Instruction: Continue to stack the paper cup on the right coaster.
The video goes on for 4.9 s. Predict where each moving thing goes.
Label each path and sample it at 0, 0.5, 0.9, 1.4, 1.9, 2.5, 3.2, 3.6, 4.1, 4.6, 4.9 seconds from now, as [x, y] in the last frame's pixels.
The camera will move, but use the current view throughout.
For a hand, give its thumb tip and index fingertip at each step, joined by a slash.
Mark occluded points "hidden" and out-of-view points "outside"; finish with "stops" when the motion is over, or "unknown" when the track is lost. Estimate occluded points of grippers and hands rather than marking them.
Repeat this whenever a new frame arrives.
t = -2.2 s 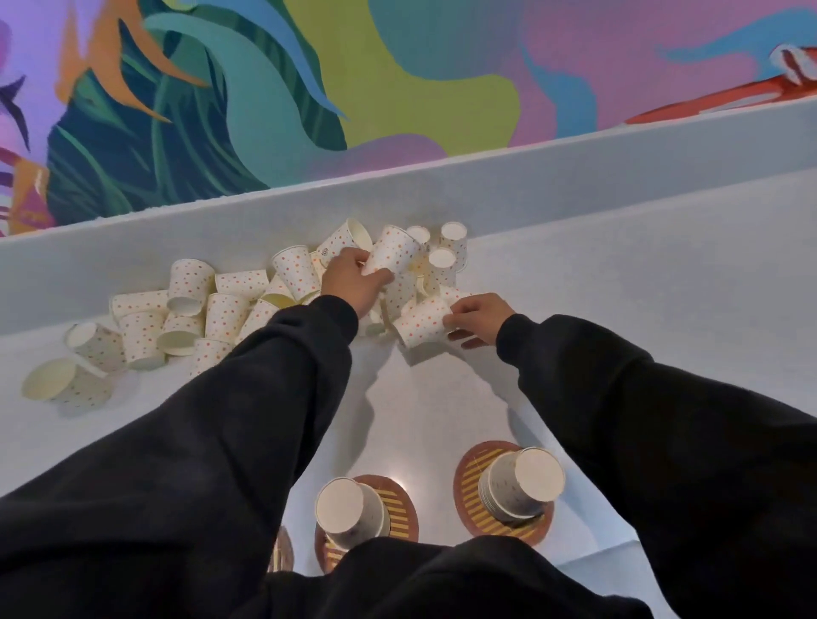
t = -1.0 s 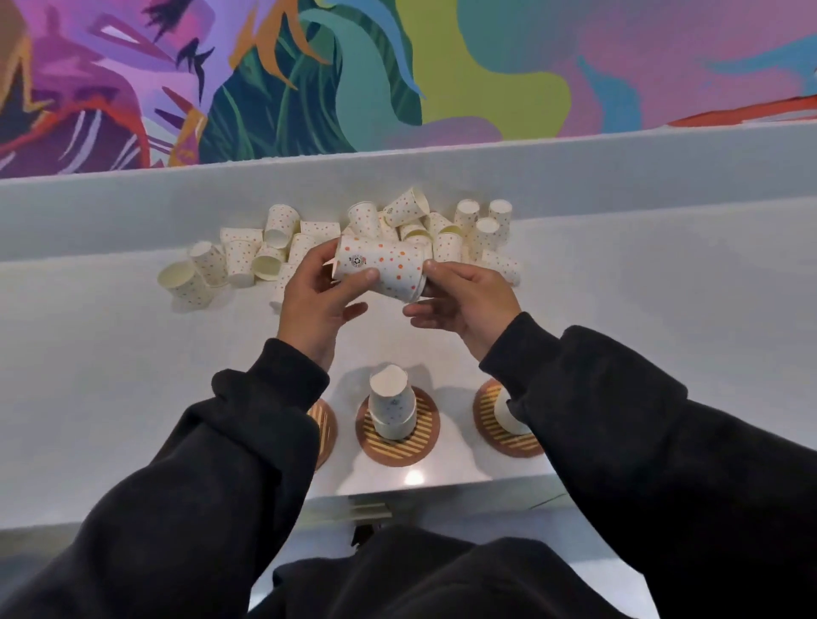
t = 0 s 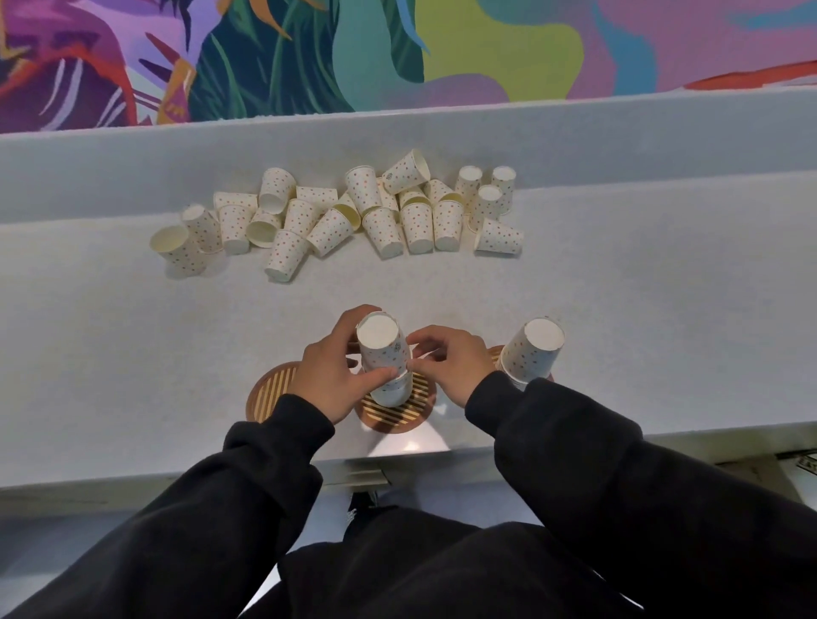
dotted paper cup: [286, 257] [286, 257] [286, 257] [286, 257] [286, 257] [286, 260] [322, 238] hidden hidden hidden hidden
dotted paper cup: [383, 234] [383, 234] [383, 234] [383, 234] [383, 234] [372, 242] [343, 240] [359, 237] [375, 258] [336, 244] [304, 244]
dotted paper cup: [332, 230] [332, 230] [332, 230] [332, 230] [332, 230] [332, 230] [332, 230] [332, 230] [339, 249] [311, 226] hidden
left hand: [398, 370]/[379, 312] [397, 388]/[379, 338] [395, 389]/[376, 341] [323, 311]/[321, 279] [286, 262]/[270, 234] [287, 269]/[258, 242] [316, 214]/[323, 221] [312, 231]/[315, 218] [337, 257]/[332, 224] [297, 221]/[306, 226] [276, 231]/[282, 225]
right hand: [408, 358]/[406, 341] [408, 373]/[404, 344] [409, 375]/[404, 350] [425, 280]/[421, 256] [372, 233]/[379, 216] [372, 261]/[377, 248] [337, 251]/[335, 225] [357, 237]/[365, 221] [374, 261]/[386, 243] [337, 256]/[346, 232] [307, 252]/[306, 226]

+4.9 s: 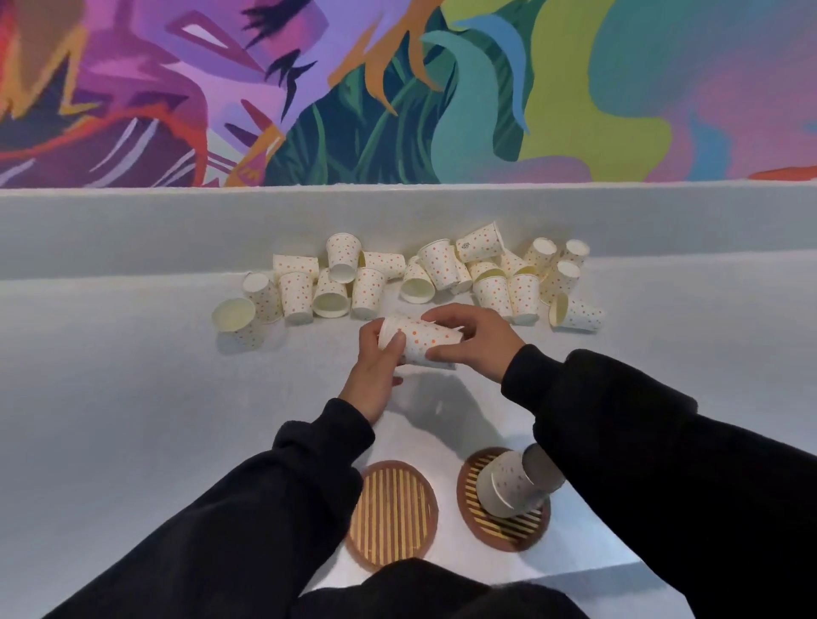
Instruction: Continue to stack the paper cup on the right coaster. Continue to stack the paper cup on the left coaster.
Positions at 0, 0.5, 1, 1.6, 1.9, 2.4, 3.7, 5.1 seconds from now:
dotted paper cup: [424, 342] [404, 432] [397, 493] [387, 500] [388, 501] [383, 510] stops
dotted paper cup: [237, 323] [237, 323] [237, 323] [237, 323] [237, 323] [237, 323] [258, 314] [296, 312]
left hand: [396, 329]/[392, 317] [427, 475]/[397, 419] [427, 535]/[395, 483] [411, 546]/[382, 485] [411, 547]/[380, 486] [374, 538]/[354, 451] [253, 310]/[242, 298] [267, 329]/[277, 274]
right hand: [428, 352]/[425, 321] [413, 443]/[416, 381] [407, 536]/[410, 478] [406, 535]/[406, 487] [404, 535]/[407, 488] [415, 523]/[413, 455] [275, 332]/[301, 331] [281, 322]/[311, 305]

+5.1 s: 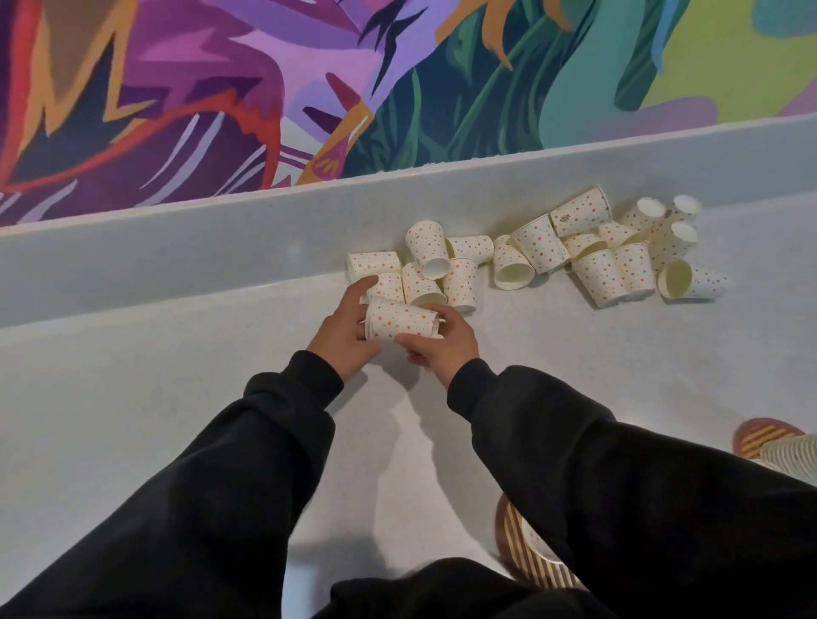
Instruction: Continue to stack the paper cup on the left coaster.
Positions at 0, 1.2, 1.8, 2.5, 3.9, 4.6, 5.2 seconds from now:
dotted paper cup: [401, 322] [422, 322] [467, 321] [467, 324] [591, 537] [565, 524] [562, 524]
dotted paper cup: [423, 286] [423, 286] [422, 311] [414, 296] hidden hidden hidden
left hand: [376, 346]/[377, 282] [379, 322]/[398, 309] [423, 325]/[423, 298] [420, 314]/[417, 307] [601, 587]/[578, 502] [575, 572]/[550, 505] [575, 568]/[547, 507]
right hand: [394, 338]/[418, 312] [417, 341]/[436, 319] [464, 333]/[483, 316] [460, 340]/[481, 317] [620, 561]/[615, 501] [585, 569]/[576, 507] [583, 569]/[573, 503]

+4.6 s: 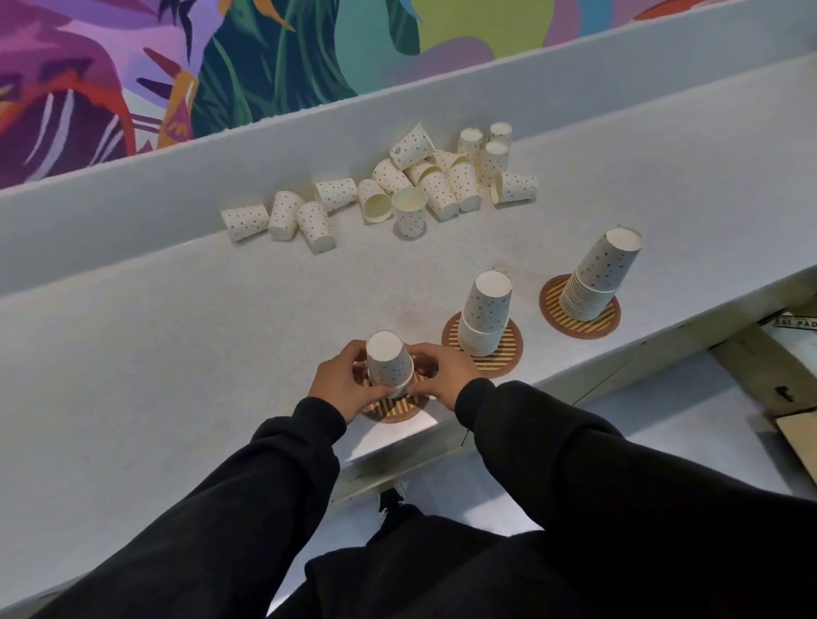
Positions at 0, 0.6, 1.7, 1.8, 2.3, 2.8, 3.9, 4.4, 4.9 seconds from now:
dotted paper cup: [315, 226] [315, 226] [315, 226] [315, 226] [315, 226] [326, 217] [310, 227] [308, 235] [292, 225]
dotted paper cup: [245, 221] [245, 221] [245, 221] [245, 221] [245, 221] [245, 221] [245, 221] [250, 214] [273, 225]
left hand: [395, 389]/[375, 348] [396, 387]/[374, 349] [288, 268]/[289, 255] [277, 250]/[274, 236] [254, 215]/[271, 188] [288, 216]/[291, 196] [262, 207]/[269, 201] [233, 217]/[239, 219] [259, 219]/[272, 218]
right hand: [407, 389]/[404, 351] [402, 387]/[400, 347] [334, 234]/[337, 221] [317, 217]/[326, 209] [305, 227]/[336, 226] [322, 236]/[345, 232] [320, 248]/[333, 228] [319, 253]/[331, 235] [314, 241]/[321, 223]

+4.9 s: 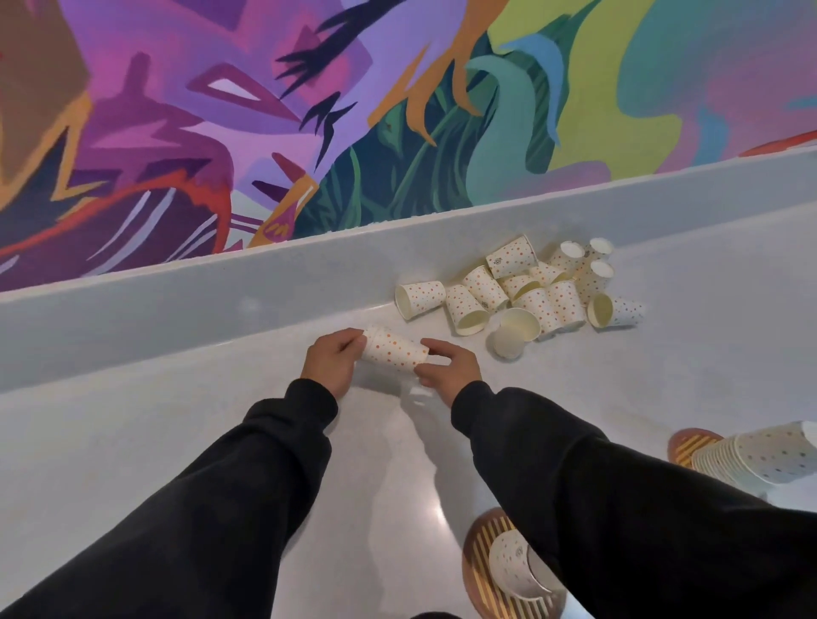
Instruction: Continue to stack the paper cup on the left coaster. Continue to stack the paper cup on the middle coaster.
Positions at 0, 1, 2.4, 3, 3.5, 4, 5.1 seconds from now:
dotted paper cup: [397, 351] [568, 424] [540, 565] stops
left hand: [357, 340]/[370, 337] [556, 458]/[543, 400] [554, 609]/[511, 535] [560, 609]/[510, 533] [555, 611]/[506, 535] [503, 597]/[489, 518] [418, 334]/[428, 294]
right hand: [416, 370]/[421, 344] [581, 417]/[590, 376] [560, 597]/[548, 531] [549, 606]/[542, 529] [548, 602]/[538, 535] [561, 612]/[549, 509] [455, 330]/[467, 296]

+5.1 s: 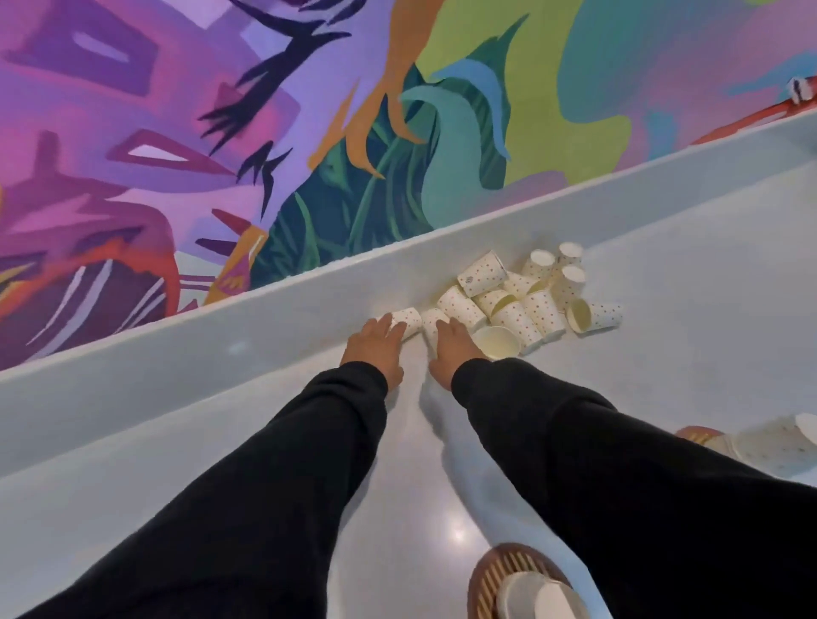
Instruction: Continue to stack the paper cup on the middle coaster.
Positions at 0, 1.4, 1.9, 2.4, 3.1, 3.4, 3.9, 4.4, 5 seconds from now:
dotted paper cup: [403, 323] [404, 360] [426, 325] [423, 351] [506, 376] [543, 392] hidden hidden hidden
dotted paper cup: [495, 343] [495, 343] [495, 343] [494, 361] [512, 295] [541, 330] [559, 507] [549, 591] [530, 598]
left hand: [396, 367]/[401, 324] [423, 370]/[408, 359] [428, 329]/[427, 336] [423, 354]/[425, 366] [507, 376]/[500, 383] [541, 365]/[537, 375] [604, 590]/[586, 511] outside/[568, 575] outside/[528, 572]
right hand: [433, 359]/[441, 321] [432, 319]/[460, 310] [427, 339]/[440, 315] [495, 371]/[482, 347] [535, 294]/[526, 303] [554, 352]/[544, 348] [595, 560]/[571, 487] outside/[557, 558] outside/[545, 577]

